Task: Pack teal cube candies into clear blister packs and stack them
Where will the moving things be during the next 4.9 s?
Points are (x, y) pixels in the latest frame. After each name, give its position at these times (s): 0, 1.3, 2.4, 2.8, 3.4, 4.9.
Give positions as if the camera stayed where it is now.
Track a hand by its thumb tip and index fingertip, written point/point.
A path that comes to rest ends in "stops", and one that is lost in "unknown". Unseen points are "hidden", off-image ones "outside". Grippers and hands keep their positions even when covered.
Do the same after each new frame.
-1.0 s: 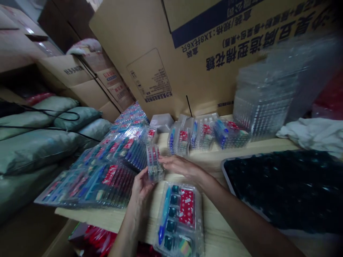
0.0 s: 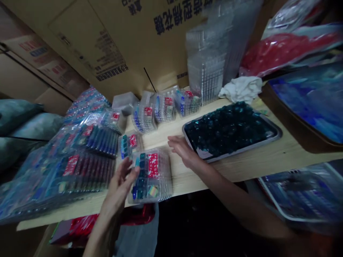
stack of filled blister packs: (151, 176) (136, 178) (139, 173) (140, 176) (139, 175) (145, 176)
left hand: (136, 167)/(129, 158) (126, 182)/(127, 178) (121, 183)/(122, 175) (127, 182)/(126, 174) (122, 182)/(122, 175) (119, 153)/(111, 149)
right hand: (166, 144)/(162, 141) (148, 191)/(148, 166) (133, 206)/(136, 172) (142, 203)/(145, 174) (134, 205)/(138, 173) (144, 141)/(144, 141)

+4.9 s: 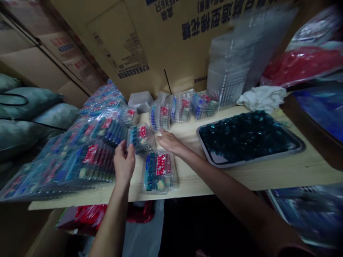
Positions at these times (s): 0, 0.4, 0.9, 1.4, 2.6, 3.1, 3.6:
stack of filled blister packs: (160, 172) (161, 172) (162, 174) (165, 178) stops
filled blister pack: (158, 171) (158, 170) (157, 170) (146, 163) (139, 135) hidden hidden
filled blister pack: hidden hidden hidden hidden (159, 173) (132, 139) (135, 133)
left hand: (136, 146)/(128, 142) (152, 176)/(150, 169) (153, 175)/(149, 168) (144, 170)/(140, 164) (153, 176)/(149, 172) (127, 148)/(118, 142) (131, 154)/(127, 149)
right hand: (161, 138)/(160, 138) (164, 189)/(168, 168) (166, 188)/(169, 165) (161, 182)/(158, 158) (167, 186)/(168, 165) (142, 145)/(147, 132) (165, 144)/(163, 145)

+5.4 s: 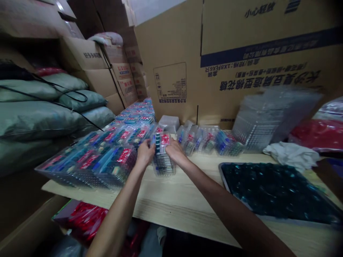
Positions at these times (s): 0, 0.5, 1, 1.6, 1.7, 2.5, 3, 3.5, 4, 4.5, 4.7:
stack of filled blister packs: hidden hidden (164, 154) (164, 157) (163, 157) (160, 149) (156, 149) stops

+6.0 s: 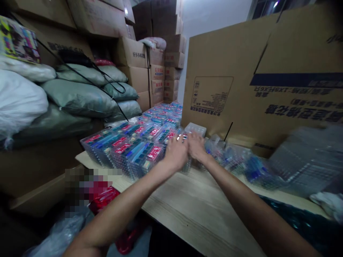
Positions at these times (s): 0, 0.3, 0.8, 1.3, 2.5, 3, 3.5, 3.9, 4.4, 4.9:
open blister tray with blue pen and red card: hidden hidden hidden hidden (220, 149) (222, 150) (203, 198) (205, 196) stops
clear plastic blister lid: hidden hidden hidden hidden hidden (271, 152) (242, 205) (244, 202) stops
left hand: (185, 147)/(187, 142) (208, 210)/(207, 208) (208, 216)/(207, 213) (206, 206)/(209, 200) (210, 150)/(207, 148) (209, 153)/(206, 151) (185, 202)/(184, 197) (203, 215)/(203, 211) (208, 217)/(205, 211) (207, 210)/(204, 214)
right hand: (187, 141)/(188, 134) (208, 153)/(208, 149) (217, 150)/(217, 146) unknown

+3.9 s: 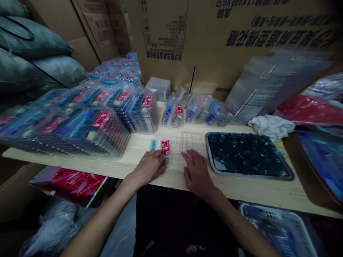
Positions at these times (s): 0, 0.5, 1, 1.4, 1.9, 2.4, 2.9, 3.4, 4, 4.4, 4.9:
small pastel striped block: (168, 162) (170, 160) (169, 159) (160, 153) (162, 157) (166, 157) (170, 153) (176, 165) (180, 156) (163, 155) (144, 152)
left hand: (164, 167)/(165, 163) (170, 166)/(168, 163) (169, 161)/(167, 165) (161, 152)/(159, 160) (163, 156)/(161, 151) (168, 159)/(165, 151) (172, 155)/(169, 147) (168, 160)/(167, 163) (165, 153)/(165, 152) (165, 155)/(163, 149) (146, 154)/(143, 145)
right hand: (187, 170)/(182, 155) (179, 173)/(171, 159) (179, 176)/(170, 158) (177, 165)/(169, 150) (163, 156)/(163, 158) (169, 153)/(170, 156) (171, 152)/(171, 152) (178, 162)/(178, 163) (181, 156)/(182, 158) (167, 154)/(165, 152) (168, 167)/(158, 150)

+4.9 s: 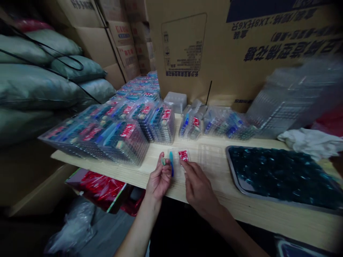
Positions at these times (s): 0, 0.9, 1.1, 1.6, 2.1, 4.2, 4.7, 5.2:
clear plastic blister lid: (212, 161) (212, 161) (212, 161) (212, 161) (212, 161) (212, 161) (212, 161) (217, 151)
small pastel striped block: (164, 161) (142, 159) (167, 161) (180, 164) (183, 165) hidden hidden hidden
left hand: (166, 164)/(163, 154) (144, 158)/(143, 155) (167, 162)/(165, 158) (180, 166)/(179, 160) (185, 164)/(183, 159) (189, 179)/(197, 169) (180, 188)/(194, 180) (175, 173)/(175, 163)
right hand: (188, 179)/(179, 160) (195, 188)/(188, 181) (185, 171)/(180, 165) (184, 159)/(184, 161) (186, 162)/(186, 164) unknown

